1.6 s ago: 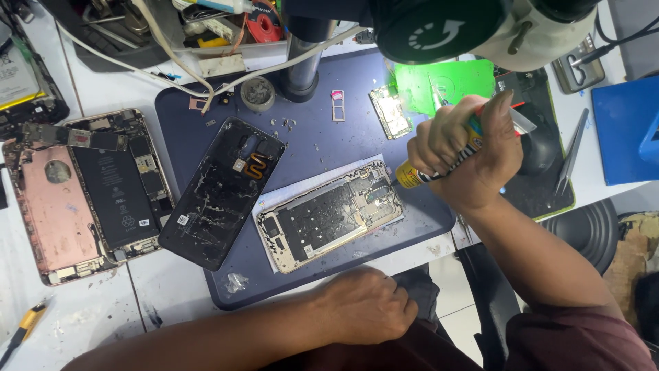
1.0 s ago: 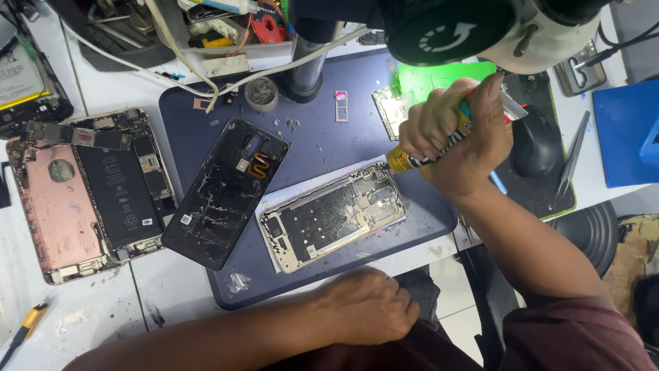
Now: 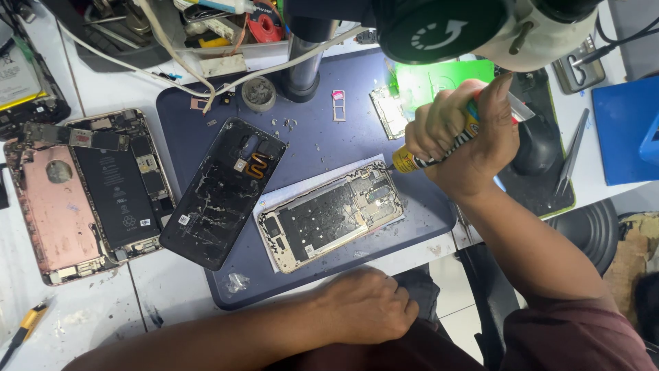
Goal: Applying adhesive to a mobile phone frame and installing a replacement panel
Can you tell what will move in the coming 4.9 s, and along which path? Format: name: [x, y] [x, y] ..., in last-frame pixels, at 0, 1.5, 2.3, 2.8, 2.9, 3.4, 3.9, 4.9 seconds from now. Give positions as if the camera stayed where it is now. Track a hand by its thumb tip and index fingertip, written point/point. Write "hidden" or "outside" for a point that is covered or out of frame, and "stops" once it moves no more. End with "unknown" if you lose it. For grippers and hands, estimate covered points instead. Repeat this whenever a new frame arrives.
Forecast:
yellow T-7000 glue tube: [459, 137] [466, 185] [458, 194] [452, 195] [450, 197] [442, 198] [433, 203] [405, 214]
right hand: [506, 82]/[454, 135] [511, 145]/[465, 191] [496, 158]/[454, 199] [492, 159]/[445, 200] [486, 162]/[443, 203] [477, 165]/[438, 203] [464, 171]/[427, 210] [428, 189]/[404, 222]

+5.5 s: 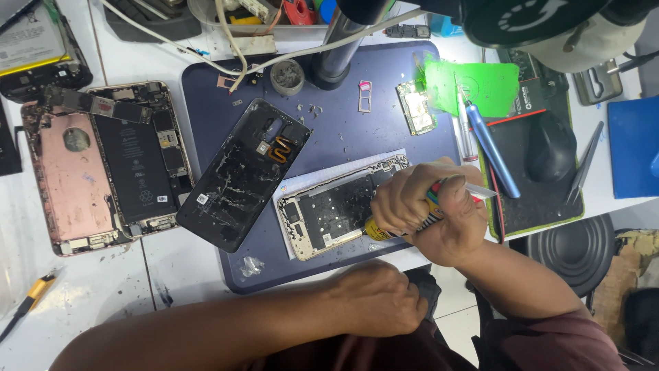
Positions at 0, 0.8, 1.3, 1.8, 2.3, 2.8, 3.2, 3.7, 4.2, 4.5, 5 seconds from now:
yellow T-7000 glue tube: [425, 210] [388, 222] [375, 226] [358, 232] [334, 243] [316, 248] [304, 248] [298, 232] [300, 242] [303, 241] [315, 241]
left hand: [406, 298]/[399, 308] [409, 302]/[399, 309] [412, 302]/[399, 308] [416, 306]/[400, 309] [410, 296]/[397, 309] [417, 302]/[399, 310] [428, 317]/[401, 309] [426, 322]/[408, 307] stops
right hand: [453, 188]/[420, 219] [405, 201]/[385, 231] [390, 208]/[375, 237] [368, 217]/[359, 241] [341, 227]/[342, 250] [314, 233]/[326, 257] [302, 233]/[312, 257] [294, 213]/[306, 239] [292, 225]/[308, 248] [298, 226]/[312, 247] [315, 222]/[322, 247]

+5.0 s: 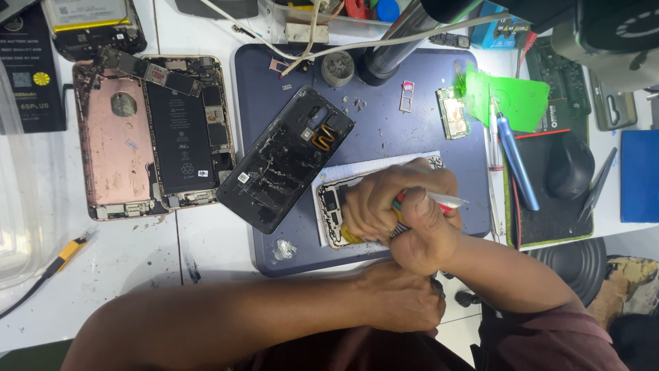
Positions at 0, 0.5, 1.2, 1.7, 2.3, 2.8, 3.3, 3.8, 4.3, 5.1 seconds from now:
yellow T-7000 glue tube: [395, 218] [398, 203] [385, 191] [399, 213] [395, 215] [399, 226] [535, 222] [570, 176] [542, 192] [566, 198]
small white glue cap: hidden hidden hidden hidden hidden hidden hidden [461, 159] [459, 177] [450, 178]
left hand: [439, 327]/[419, 308] [437, 328]/[420, 308] [436, 324]/[420, 308] [438, 326]/[419, 307] [440, 327]/[419, 307] [436, 305]/[411, 308] [440, 321]/[430, 316] [467, 171]/[470, 147] [456, 185]/[467, 168] [449, 185]/[461, 166]
right hand: [414, 196]/[390, 228] [417, 179]/[391, 213] [401, 161]/[378, 200] [415, 187]/[394, 223] [414, 194]/[389, 226] [416, 207]/[390, 238] [640, 142]/[567, 192] [622, 161]/[580, 152] [575, 187]/[560, 172] [594, 198]/[570, 179]

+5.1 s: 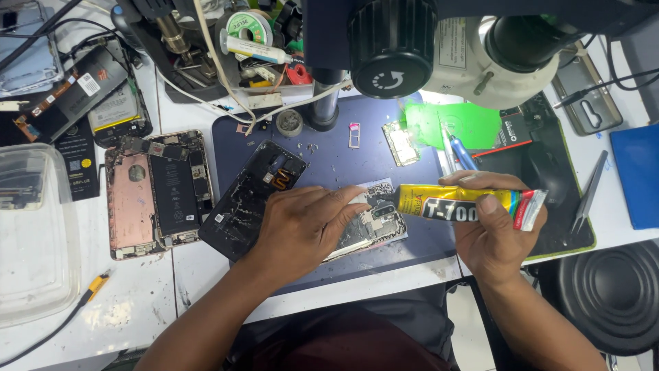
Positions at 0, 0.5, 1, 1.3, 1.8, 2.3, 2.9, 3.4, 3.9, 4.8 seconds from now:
yellow T-7000 glue tube: [466, 205] [463, 211] [447, 213] [453, 220] [466, 231] [448, 240] [459, 244] [360, 206] [276, 191] [138, 167]
small white glue cap: [359, 199] [364, 211] [367, 215] [372, 218] [381, 212] [366, 234] [374, 236] hidden hidden hidden
blue pen-shaped rotary tool: [467, 164] [467, 164] [467, 164] [467, 164] [467, 164] [467, 164] [467, 164] [467, 164] [509, 179] [503, 196]
left hand: [364, 205]/[361, 188] [364, 218]/[367, 203] [368, 223]/[367, 208] [369, 222]/[370, 205] [368, 235]/[374, 213] [352, 242]/[350, 241] [363, 242]/[365, 228] [319, 241]/[307, 209] unknown
right hand: [484, 203]/[471, 188] [469, 204]/[460, 193] [458, 205]/[447, 194] [459, 210]/[449, 199] [473, 221]/[463, 206] [462, 225]/[449, 210] [463, 220]/[444, 216] [466, 246]/[443, 195] [506, 191]/[514, 185] [479, 188]/[506, 215]

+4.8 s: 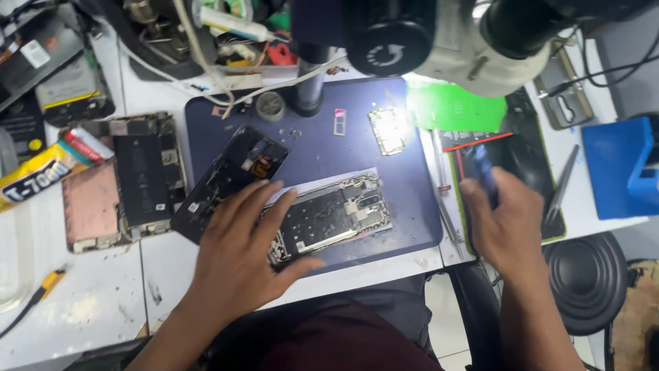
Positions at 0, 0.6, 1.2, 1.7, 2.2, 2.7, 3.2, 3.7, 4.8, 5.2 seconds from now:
silver phone frame with black center: [327, 217] [312, 225] stops
blue pen-shaped rotary tool: [489, 189] [443, 210] [439, 224] [446, 226] [442, 226] [443, 224] [441, 222] [444, 223] [439, 224] [434, 223]
left hand: [325, 258]/[294, 196] [294, 257]/[278, 192] [299, 251]/[278, 195] stops
right hand: [466, 181]/[491, 208] [425, 210]/[448, 225] [425, 235]/[395, 206] [413, 238]/[389, 208] [405, 238]/[384, 207] [403, 236]/[382, 207] [404, 234]/[382, 207] [409, 235]/[386, 208] [400, 238]/[379, 206] [400, 235]/[378, 208]

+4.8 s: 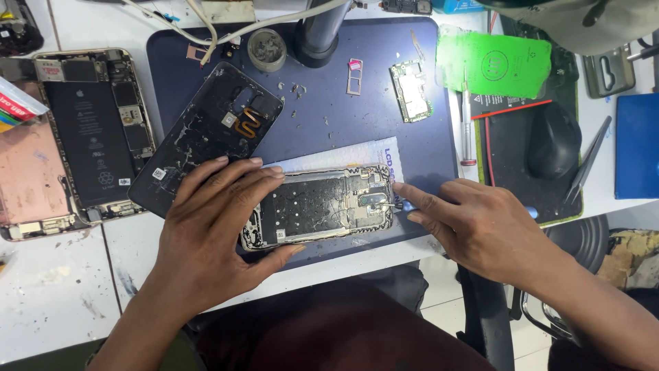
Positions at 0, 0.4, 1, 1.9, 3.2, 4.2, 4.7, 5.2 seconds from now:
right hand: [418, 222]/[397, 186] [420, 220]/[396, 188] [416, 219]/[396, 184] [416, 221]/[396, 187] [417, 221]/[397, 192] [411, 221]/[398, 190] stops

